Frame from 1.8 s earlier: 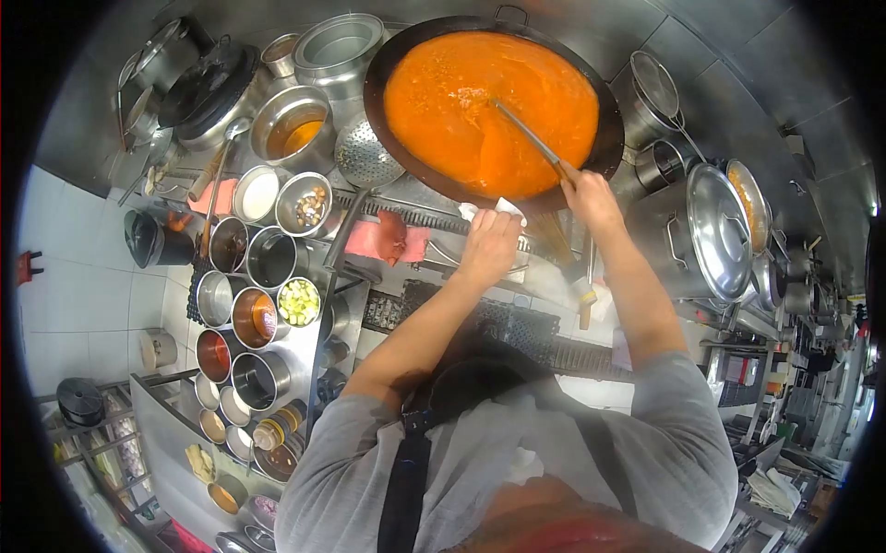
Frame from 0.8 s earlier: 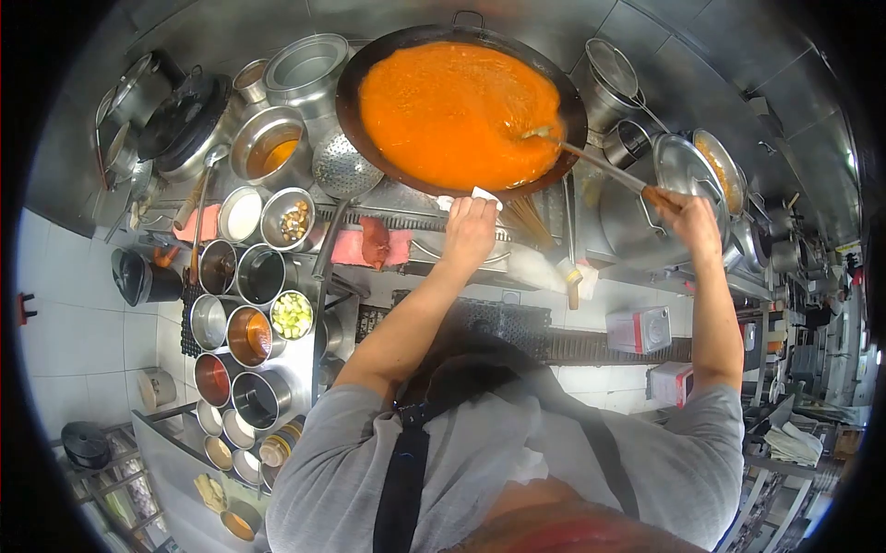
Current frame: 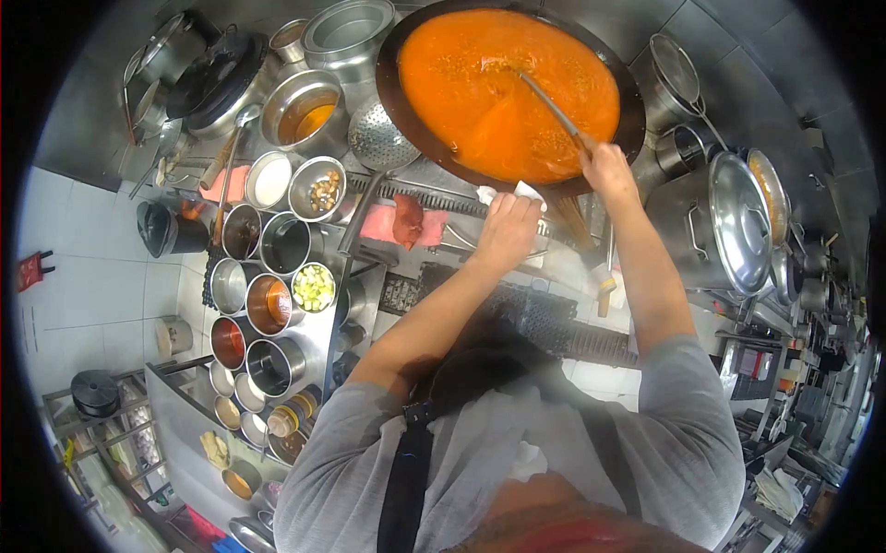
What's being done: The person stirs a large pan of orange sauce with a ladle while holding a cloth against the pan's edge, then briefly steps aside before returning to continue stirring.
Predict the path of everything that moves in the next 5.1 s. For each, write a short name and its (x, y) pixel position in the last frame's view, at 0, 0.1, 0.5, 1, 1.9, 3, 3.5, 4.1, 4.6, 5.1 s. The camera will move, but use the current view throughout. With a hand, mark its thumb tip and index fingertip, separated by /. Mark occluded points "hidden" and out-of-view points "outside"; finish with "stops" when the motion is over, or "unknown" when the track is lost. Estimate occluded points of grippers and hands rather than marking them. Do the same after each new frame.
long metal ladle with wooden handle: (550, 105) (556, 91) (625, 107) (645, 188) (559, 88) (604, 176) (556, 106) (638, 116) (662, 204) (561, 170)
right hand: (583, 150)/(577, 129) (587, 132)/(583, 114) (666, 151)/(665, 137) (700, 248)/(701, 222) (593, 128)/(590, 109) (656, 237)/(650, 212) (590, 145)/(585, 127) (679, 156)/(680, 140) (713, 259)/(717, 234) (624, 228)/(627, 201)

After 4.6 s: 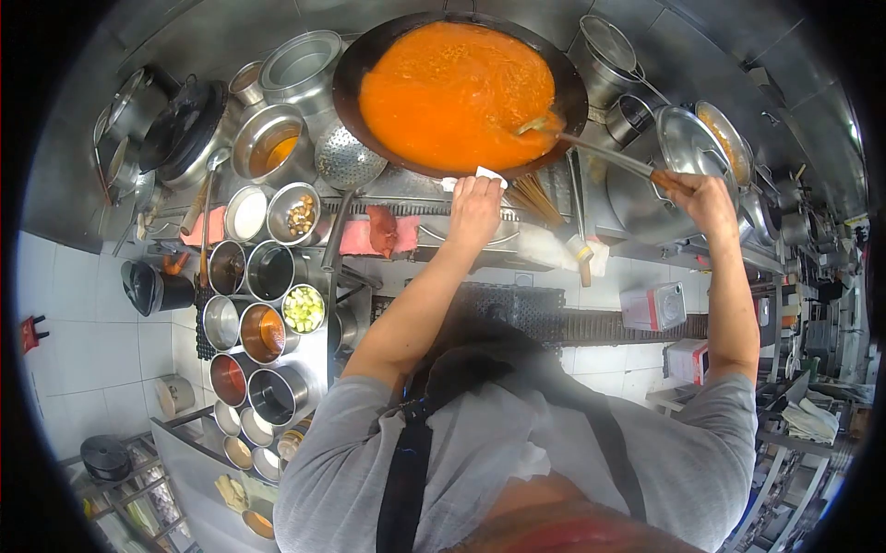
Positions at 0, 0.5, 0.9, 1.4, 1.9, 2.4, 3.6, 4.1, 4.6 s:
long metal ladle with wooden handle: (611, 155) (512, 147) (470, 113) (520, 84) (603, 176) (542, 157) (598, 110) (567, 161) (489, 113)
right hand: (672, 191)/(670, 169) (581, 184)/(578, 160) (520, 145)/(514, 124) (596, 133)/(595, 109) (695, 235)/(691, 207) (607, 205)/(596, 182) (649, 147)/(647, 128) (634, 204)/(631, 181) (533, 144)/(525, 126)

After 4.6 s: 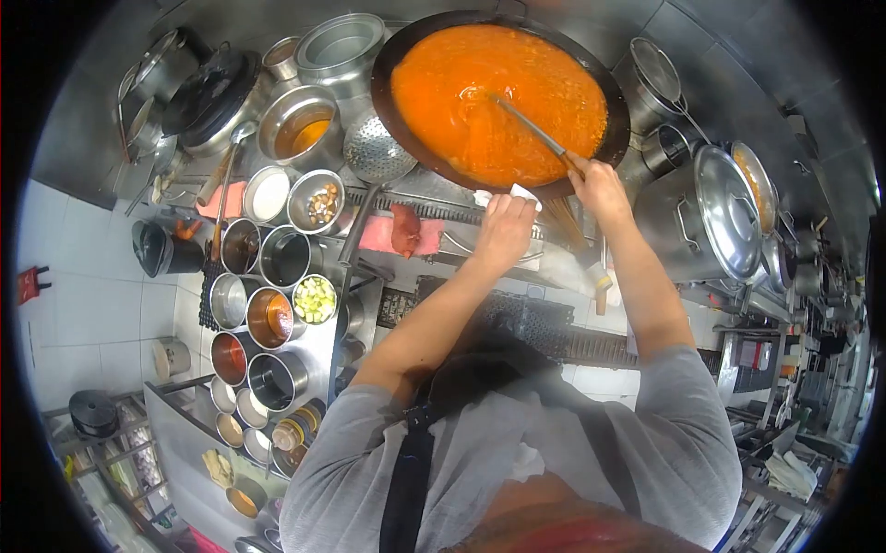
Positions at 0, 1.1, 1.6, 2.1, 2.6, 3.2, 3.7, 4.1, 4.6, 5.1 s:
long metal ladle with wooden handle: (533, 130) (657, 188) (559, 155) (552, 100) (640, 147) (596, 178) (541, 122) (570, 95) (641, 152) (576, 169)
left hand: (534, 212)/(533, 203) (536, 212)/(535, 200) (535, 211)/(536, 200) (535, 213)/(534, 202) (537, 210)/(536, 190) (425, 335)/(417, 325) (414, 409)/(409, 400) (395, 338)/(386, 329) (489, 282)/(475, 266) (484, 284)/(476, 290)
right hand: (573, 169)/(568, 149) (709, 236)/(714, 214) (613, 202)/(612, 182) (584, 137)/(581, 121) (685, 189)/(688, 174) (648, 226)/(647, 204) (574, 158)/(572, 140) (603, 133)/(605, 119) (695, 203)/(698, 185) (641, 228)/(643, 205)

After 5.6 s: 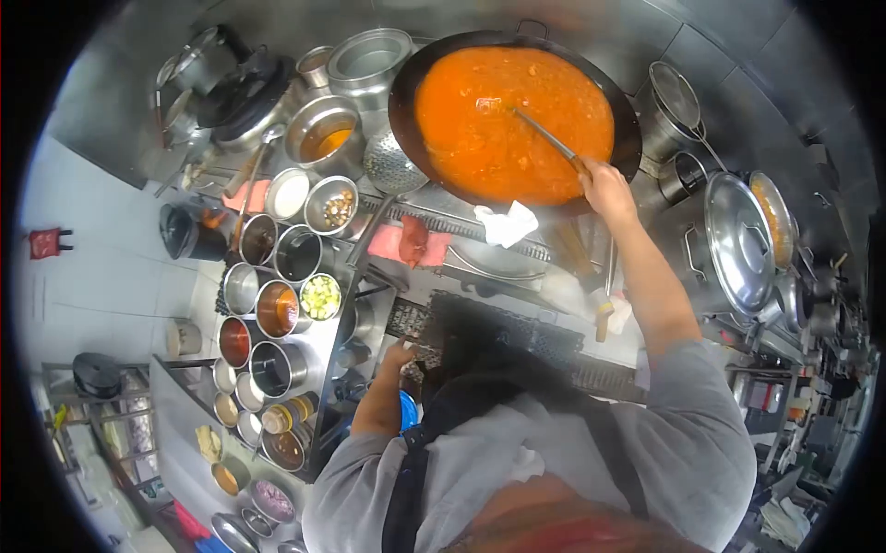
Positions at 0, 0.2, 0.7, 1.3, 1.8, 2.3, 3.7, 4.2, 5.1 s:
long metal ladle with wooden handle: (547, 135) (561, 114) (643, 130) (619, 185) (568, 126) (616, 104) (550, 157) (547, 112) (642, 213)
left hand: (417, 343)/(403, 327) (392, 386)/(384, 391) (431, 332)/(427, 331) (516, 258)/(506, 215) stops
right hand: (583, 172)/(581, 154) (590, 147)/(589, 131) (685, 164)/(684, 150) (670, 229)/(664, 208) (604, 156)/(598, 141) (657, 127)/(652, 117) (615, 201)/(610, 176) (602, 154)/(598, 130) (714, 269)/(710, 239)

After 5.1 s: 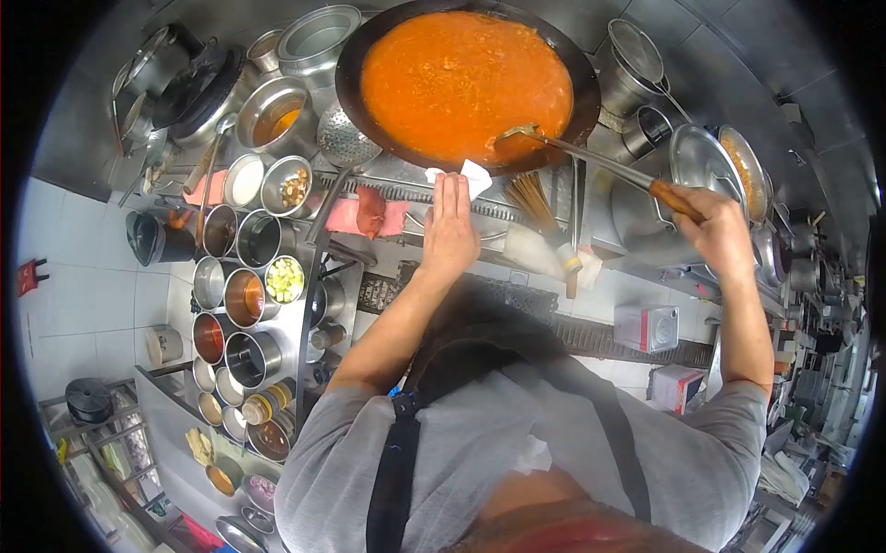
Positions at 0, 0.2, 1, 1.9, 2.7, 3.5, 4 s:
long metal ladle with wooden handle: (599, 160) (560, 146) (486, 55) (607, 168) (517, 103) (595, 92) (598, 169)
right hand: (682, 215)/(676, 184) (633, 195)/(622, 163) (532, 83)/(526, 70) (690, 243)/(692, 206) (565, 139)/(555, 118) (641, 137)/(644, 116) (665, 229)/(665, 195)

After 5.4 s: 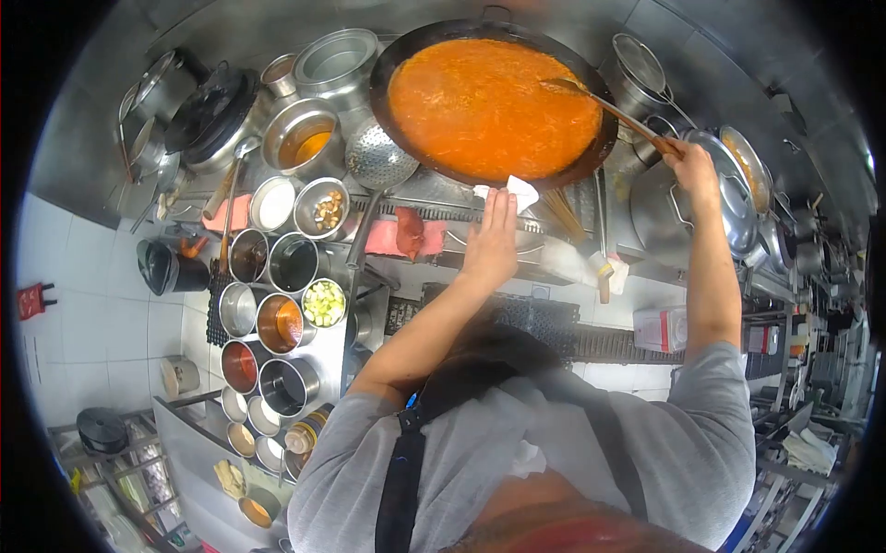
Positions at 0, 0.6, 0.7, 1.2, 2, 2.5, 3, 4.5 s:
long metal ladle with wooden handle: (619, 115) (596, 165) (581, 159) (535, 108) (647, 139) (603, 176) (548, 124) (573, 164)
right hand: (667, 151)/(667, 132) (659, 207)/(649, 181) (640, 200)/(629, 177) (575, 140)/(568, 122) (699, 177)/(700, 160) (663, 219)/(658, 195) (589, 155)/(582, 137) (626, 209)/(616, 187)

